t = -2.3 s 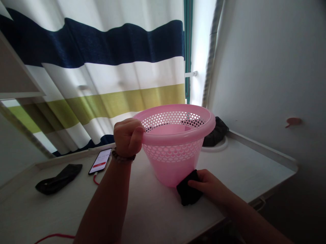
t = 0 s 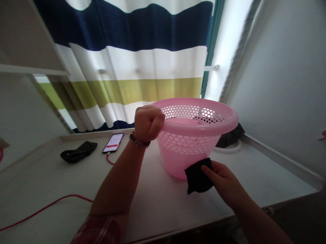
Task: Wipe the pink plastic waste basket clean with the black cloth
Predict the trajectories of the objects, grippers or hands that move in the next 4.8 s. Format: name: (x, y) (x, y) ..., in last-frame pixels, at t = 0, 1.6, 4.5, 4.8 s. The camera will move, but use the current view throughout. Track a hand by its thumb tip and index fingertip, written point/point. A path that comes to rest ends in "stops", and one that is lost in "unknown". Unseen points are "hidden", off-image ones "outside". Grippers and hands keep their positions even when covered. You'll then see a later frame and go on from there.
black cloth: (198, 176) (195, 169) (208, 165) (199, 182)
left hand: (163, 114)/(158, 126) (170, 116)/(164, 127) stops
right hand: (201, 167)/(194, 169) (201, 162)/(197, 160) (212, 157)/(207, 155) (199, 173)/(198, 176)

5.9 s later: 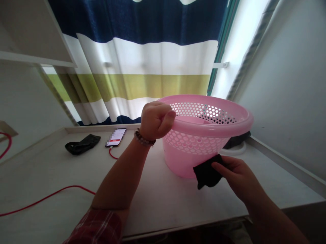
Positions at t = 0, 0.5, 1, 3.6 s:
black cloth: (208, 172) (200, 183) (212, 169) (186, 176)
right hand: (212, 166)/(207, 165) (199, 175)/(197, 178) (216, 160)/(210, 158) (190, 171)/(187, 172)

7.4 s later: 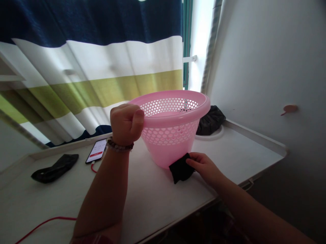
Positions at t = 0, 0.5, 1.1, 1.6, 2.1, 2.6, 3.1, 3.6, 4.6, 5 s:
black cloth: (181, 169) (188, 152) (196, 150) (172, 170) (195, 159) (177, 174) (197, 151) (171, 167) (178, 159) (176, 174)
right hand: (187, 160)/(183, 161) (196, 142)/(190, 138) (201, 139)/(199, 136) (178, 163)/(175, 165) (199, 150)/(196, 149) (181, 164)/(178, 168) (203, 139)/(200, 138) (180, 160)/(177, 160) (186, 149)/(182, 145) (181, 165)/(178, 166)

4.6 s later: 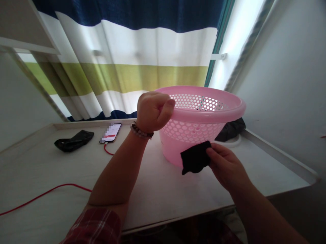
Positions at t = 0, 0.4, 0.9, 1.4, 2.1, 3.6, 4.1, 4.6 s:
black cloth: (195, 158) (186, 172) (221, 150) (191, 171) (208, 157) (189, 170) (214, 160) (195, 165)
right hand: (207, 150)/(201, 145) (194, 165)/(190, 165) (232, 139)/(226, 135) (200, 162)/(194, 159) (221, 146)/(214, 143) (198, 161)/(191, 160) (225, 153)/(217, 151) (205, 158)/(197, 157)

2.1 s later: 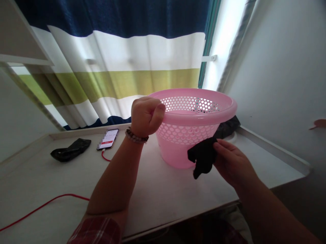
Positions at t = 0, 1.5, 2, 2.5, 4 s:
black cloth: (202, 157) (186, 171) (209, 159) (191, 166) (195, 169)
right hand: (214, 145)/(207, 142) (194, 162)/(188, 161) (219, 152)/(212, 150) (200, 158)/(193, 158) (202, 160)/(200, 159)

